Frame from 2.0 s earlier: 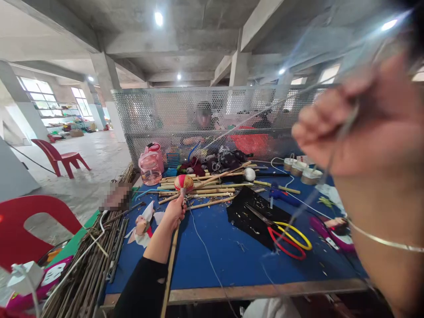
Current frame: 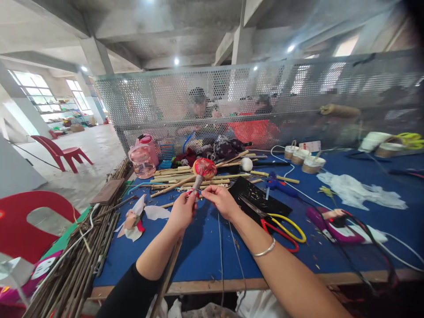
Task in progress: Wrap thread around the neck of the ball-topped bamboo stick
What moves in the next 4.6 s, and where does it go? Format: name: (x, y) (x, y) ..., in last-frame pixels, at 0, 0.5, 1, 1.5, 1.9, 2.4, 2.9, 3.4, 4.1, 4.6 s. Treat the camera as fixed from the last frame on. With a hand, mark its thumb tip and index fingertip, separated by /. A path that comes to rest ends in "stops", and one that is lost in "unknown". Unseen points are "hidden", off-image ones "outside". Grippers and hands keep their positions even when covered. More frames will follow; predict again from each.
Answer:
long grey thread: (220, 237) (217, 237) (221, 237) (219, 237) (222, 239) (225, 238) (221, 239) (220, 243) (222, 245) (224, 250)
left hand: (198, 191)/(196, 199) (196, 196)/(196, 205) (202, 198)/(197, 200) (195, 197)/(191, 201) (197, 190)/(205, 203) (203, 194)/(199, 205) (197, 195)/(195, 207) (205, 208)/(198, 199) (198, 202)/(193, 204) (202, 206)/(195, 201)
right hand: (200, 192)/(204, 196) (201, 193)/(200, 194) (202, 188)/(204, 193) (201, 192)/(206, 196) (201, 195)/(201, 197) (202, 196)/(205, 200) (201, 197)/(204, 199) (198, 198)/(198, 200) (201, 198)/(206, 201) (200, 203)/(199, 203)

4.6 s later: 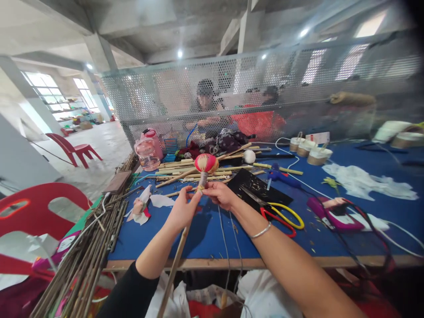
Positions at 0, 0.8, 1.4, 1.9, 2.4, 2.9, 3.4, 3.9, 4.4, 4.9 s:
ball-topped bamboo stick: (201, 185) (200, 188) (193, 185) (201, 193) (197, 191) (197, 191) (204, 191) (191, 191) (196, 194) (189, 196)
left hand: (203, 194)/(197, 190) (198, 201)/(198, 199) (198, 196)/(193, 198) (198, 202)/(199, 204) (200, 198)/(195, 200) (198, 199)/(194, 200) (206, 199)/(203, 198) (196, 200)/(190, 199) (195, 201)/(196, 203) (193, 201)/(188, 202)
right hand: (201, 192)/(201, 192) (202, 193)/(200, 192) (198, 192)/(203, 194) (202, 197)/(200, 194) (194, 195)/(200, 198) (198, 192)/(206, 195) (197, 193)/(201, 196) (196, 196)/(203, 198) (192, 200)/(195, 200) (193, 200)/(197, 202)

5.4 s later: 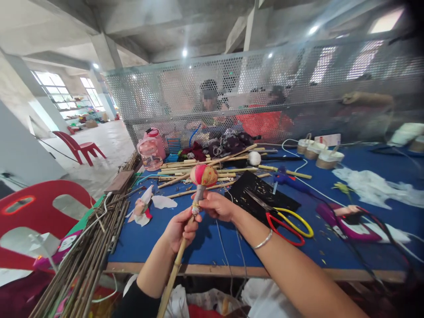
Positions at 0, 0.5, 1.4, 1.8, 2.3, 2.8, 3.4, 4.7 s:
ball-topped bamboo stick: (197, 201) (194, 198) (194, 200) (195, 201) (199, 203) (191, 197) (198, 204) (201, 188)
long grey thread: (222, 245) (225, 243) (225, 245) (226, 245) (224, 247) (226, 247) (225, 247) (224, 231)
left hand: (195, 210)/(197, 211) (199, 204)/(193, 205) (196, 207)/(194, 205) (198, 208)/(193, 205) (199, 206)/(200, 211) (197, 204)/(190, 201) (198, 204)/(201, 210) (207, 194)/(197, 192)
right hand: (198, 203)/(196, 203) (197, 199)/(201, 201) (197, 205)/(198, 207) (197, 206)/(199, 208) (198, 203)/(199, 204) (196, 202)/(199, 203) (199, 204)/(198, 202) (205, 190)/(208, 193)

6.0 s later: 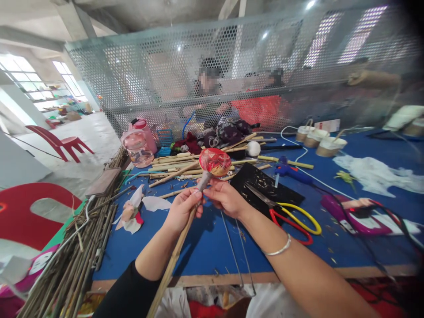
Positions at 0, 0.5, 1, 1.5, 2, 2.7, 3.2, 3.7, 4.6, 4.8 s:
left hand: (202, 192)/(200, 198) (207, 197)/(198, 194) (202, 194)/(193, 192) (208, 195)/(201, 193) (196, 188)/(196, 194) (203, 191)/(203, 195) (194, 189)/(192, 195) (198, 189)/(201, 193) (197, 189)/(199, 196) (200, 189)/(208, 201)
right hand: (203, 191)/(201, 190) (200, 190)/(201, 193) (202, 188)/(208, 193) (199, 191)/(204, 196) (204, 189)/(209, 192) (200, 190)/(204, 193) (204, 186)/(211, 190) (201, 191)/(204, 193) (202, 190)/(202, 187) (201, 193)/(202, 197)

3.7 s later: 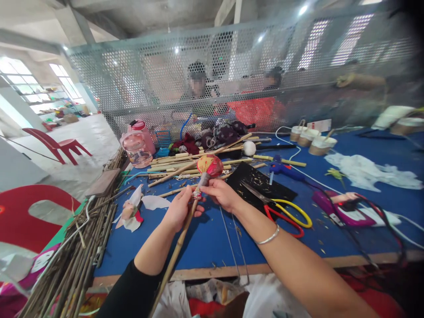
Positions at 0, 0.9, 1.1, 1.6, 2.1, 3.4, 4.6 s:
ball-topped bamboo stick: (199, 190) (197, 187) (200, 193) (194, 182) (193, 182) (199, 193) (157, 214)
long grey thread: (228, 234) (224, 237) (228, 236) (224, 236) (223, 235) (224, 236) (246, 234)
left hand: (196, 186)/(199, 191) (195, 186)/(197, 193) (198, 187)/(206, 198) (196, 186)/(191, 188) (196, 186)/(190, 188) (201, 193)/(203, 198) (156, 218)/(163, 223)
right hand: (199, 188)/(202, 191) (200, 187)/(200, 185) (199, 190)/(200, 194) (198, 187)/(204, 190) (198, 188)/(203, 192) (203, 190)/(200, 188) (266, 212)/(264, 223)

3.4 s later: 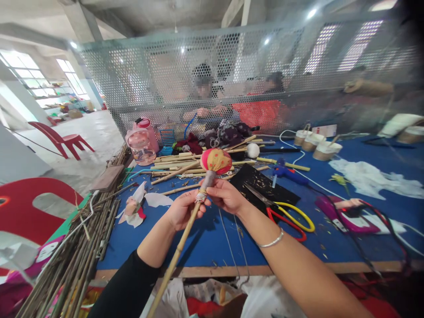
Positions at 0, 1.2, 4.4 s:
ball-topped bamboo stick: (203, 193) (160, 212) (160, 215)
long grey thread: (227, 236) (249, 235) (198, 120)
left hand: (204, 193)/(206, 198) (159, 215)/(165, 221) (156, 219)/(166, 225)
right hand: (207, 190)/(203, 187) (271, 213)/(268, 225) (200, 77)/(199, 83)

